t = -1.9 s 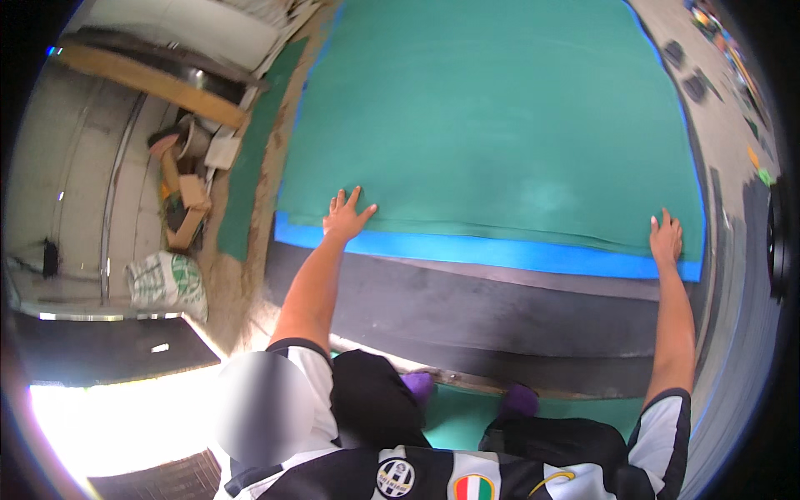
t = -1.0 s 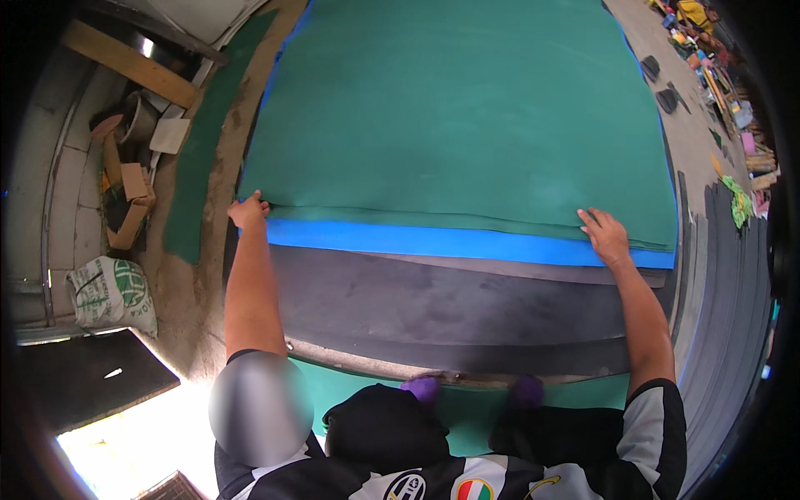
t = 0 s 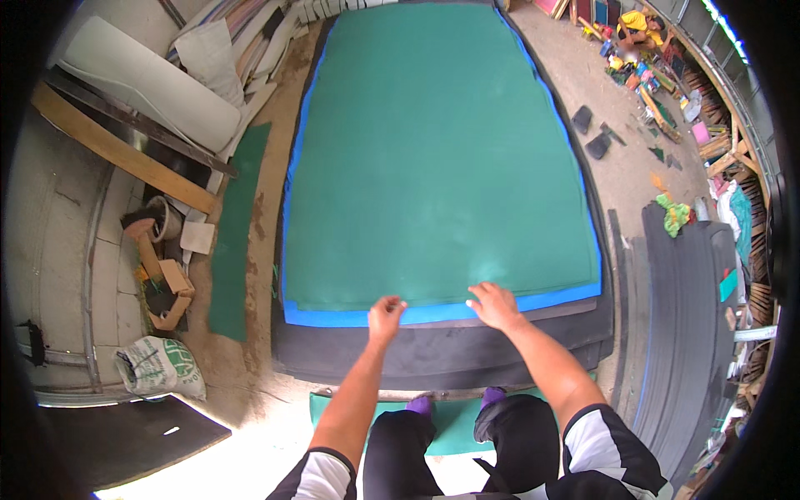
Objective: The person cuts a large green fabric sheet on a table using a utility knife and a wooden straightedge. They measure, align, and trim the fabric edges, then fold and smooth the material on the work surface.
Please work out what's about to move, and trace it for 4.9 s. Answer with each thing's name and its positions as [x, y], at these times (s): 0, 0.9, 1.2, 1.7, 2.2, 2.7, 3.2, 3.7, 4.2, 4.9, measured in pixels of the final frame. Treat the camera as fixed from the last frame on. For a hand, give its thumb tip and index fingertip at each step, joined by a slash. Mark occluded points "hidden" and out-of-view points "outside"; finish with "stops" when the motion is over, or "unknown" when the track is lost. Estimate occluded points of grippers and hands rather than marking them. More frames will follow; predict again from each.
large green fabric sheet: [435, 144] [435, 144] [435, 144] [435, 144] [435, 144] [435, 144] [435, 144] [435, 144] [435, 144] [403, 33]
left hand: [405, 303]/[396, 299] [466, 122]/[455, 135] [479, 24]/[470, 39] outside outside outside [436, 5]/[430, 9] [447, 12]/[445, 20] stops
right hand: [470, 303]/[473, 290] [511, 130]/[510, 120] [510, 17]/[507, 13] outside outside outside [445, 3]/[446, 5] [445, 10]/[446, 12] [438, 12]/[437, 14] [438, 20]/[439, 20]

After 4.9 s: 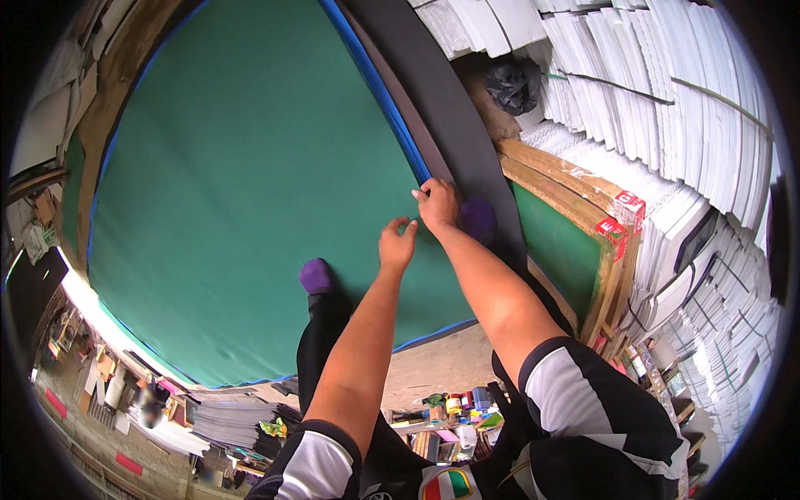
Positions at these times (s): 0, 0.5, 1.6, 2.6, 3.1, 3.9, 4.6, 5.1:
large green fabric sheet: [231, 206] [229, 207] [229, 213] [234, 232] stops
left hand: [414, 222]/[404, 219] [419, 220]/[400, 210] [425, 212]/[404, 206] [173, 336]/[190, 315] [60, 399]/[62, 384] unknown
right hand: [416, 192]/[424, 191] [413, 191]/[420, 196] [417, 189]/[424, 193] [168, 357]/[162, 330] [59, 403]/[54, 388] unknown

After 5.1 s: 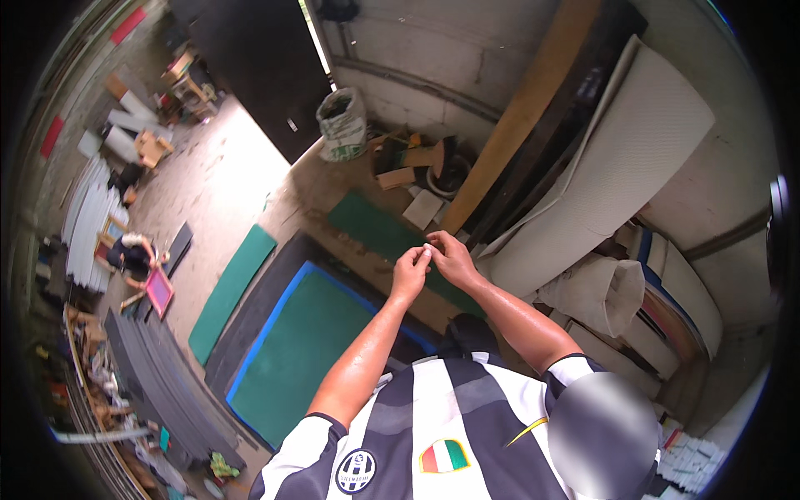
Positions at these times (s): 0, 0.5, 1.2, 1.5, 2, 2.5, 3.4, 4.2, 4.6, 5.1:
long light wooden plank: [525, 112] [525, 112] [525, 112] [564, 54] [542, 40] [407, 34] [235, 161] [251, 270] [257, 289] [241, 307]
left hand: [428, 250]/[430, 249] [470, 143]/[466, 141] [527, 85]/[521, 88] [530, 88]/[524, 93] [508, 79]/[507, 88] [397, 62]/[398, 67] [247, 205]/[246, 218] [256, 271]/[253, 291] [255, 295]/[246, 301] [245, 315]/[226, 314]
right hand: [427, 247]/[431, 237] [485, 129]/[510, 128] [534, 123]/[542, 128] [534, 128]/[542, 133] [516, 122]/[525, 126] [436, 107]/[437, 108] [269, 141]/[273, 134] [255, 263]/[262, 244] [253, 277]/[267, 262] [248, 283]/[263, 268]

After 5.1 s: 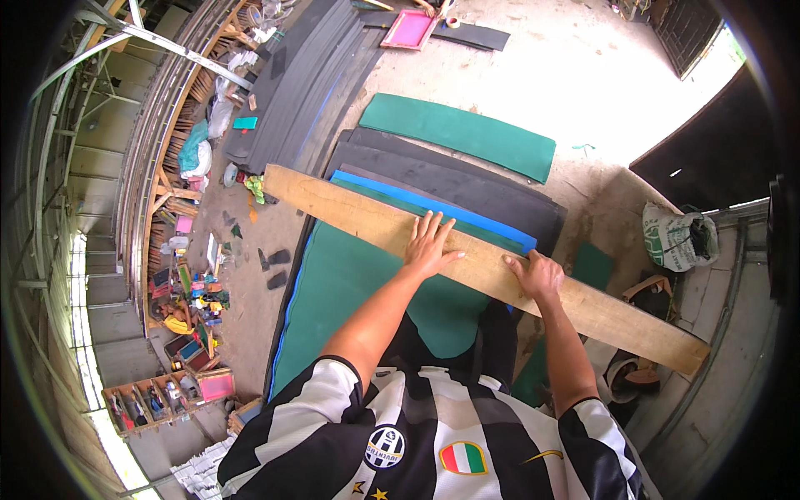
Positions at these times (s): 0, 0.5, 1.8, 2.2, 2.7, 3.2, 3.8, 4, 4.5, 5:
large green fabric sheet: [350, 300] [350, 300] [410, 269] [398, 274] [402, 272] [404, 263] [410, 255] [409, 254] stops
long light wooden plank: [472, 260] [424, 214] [441, 191] [430, 200] [421, 222] [427, 212] [552, 283] stops
left hand: [462, 254]/[452, 218] [411, 221]/[404, 192] [408, 218]/[406, 213] [389, 234]/[395, 232] [391, 232]/[396, 230] [406, 214]/[403, 209] [407, 213]/[406, 206] [406, 215]/[403, 207] [409, 211]/[405, 205] [398, 214]/[398, 211]
right hand: [508, 259]/[531, 262] [458, 215]/[482, 221] [448, 187]/[464, 192] [436, 194]/[453, 197] [440, 220]/[453, 225] [441, 218]/[452, 224] [456, 232]/[465, 226] [455, 232]/[464, 226] [460, 227]/[465, 227] [459, 233]/[461, 233]

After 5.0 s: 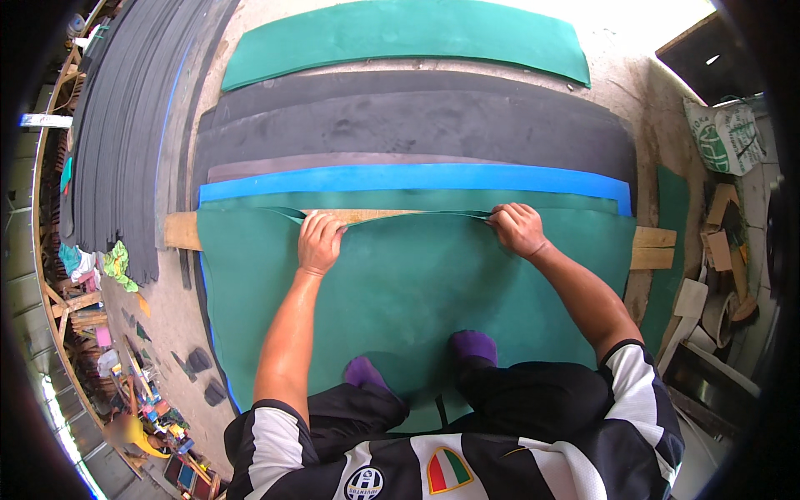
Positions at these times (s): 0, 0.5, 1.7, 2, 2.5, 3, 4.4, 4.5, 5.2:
large green fabric sheet: [412, 325] [406, 323] [482, 315] stops
dark straightedge bar with chipped paint: hidden hidden [707, 420] [707, 420] [707, 420] [707, 420] [729, 416] hidden hidden
left hand: [343, 228]/[340, 223] [365, 218]/[349, 203] [427, 273]/[405, 215] [411, 281]/[394, 212] [462, 269]/[448, 224] [668, 365]/[673, 337] unknown
right hand: [490, 221]/[498, 220] [485, 221]/[494, 205] [512, 255]/[523, 238] [502, 256]/[511, 236] [544, 278]/[555, 247] [669, 351]/[690, 336] [715, 409]/[715, 412] [714, 410]/[715, 412] unknown

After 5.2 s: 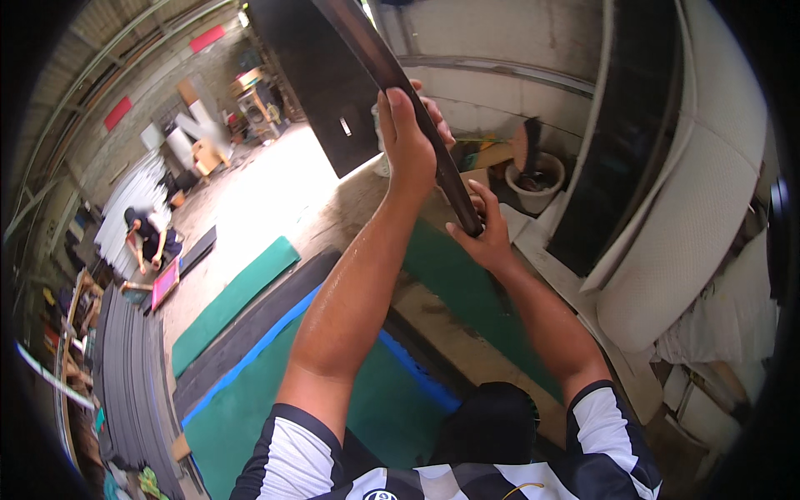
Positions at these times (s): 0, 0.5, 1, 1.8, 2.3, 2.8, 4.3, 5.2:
large green fabric sheet: [381, 419] [381, 419] [381, 419] [381, 419] [381, 419] [381, 419] [346, 472] [336, 458]
dark straightedge bar with chipped paint: [431, 144] [207, 281] [220, 388] [277, 425] [259, 424] stops
left hand: [384, 90]/[419, 87] [143, 281]/[163, 247] [197, 398]/[201, 399] [270, 435]/[284, 442] [247, 418]/[245, 418] [254, 408]/[242, 395] [257, 402]/[244, 392] [230, 408]/[227, 404]
right hand: [455, 222]/[469, 185] [374, 291]/[349, 261] [314, 351]/[298, 327] [343, 385]/[332, 371] [283, 371]/[278, 356] [279, 381]/[272, 365] [282, 374]/[272, 361] [261, 369]/[259, 367]

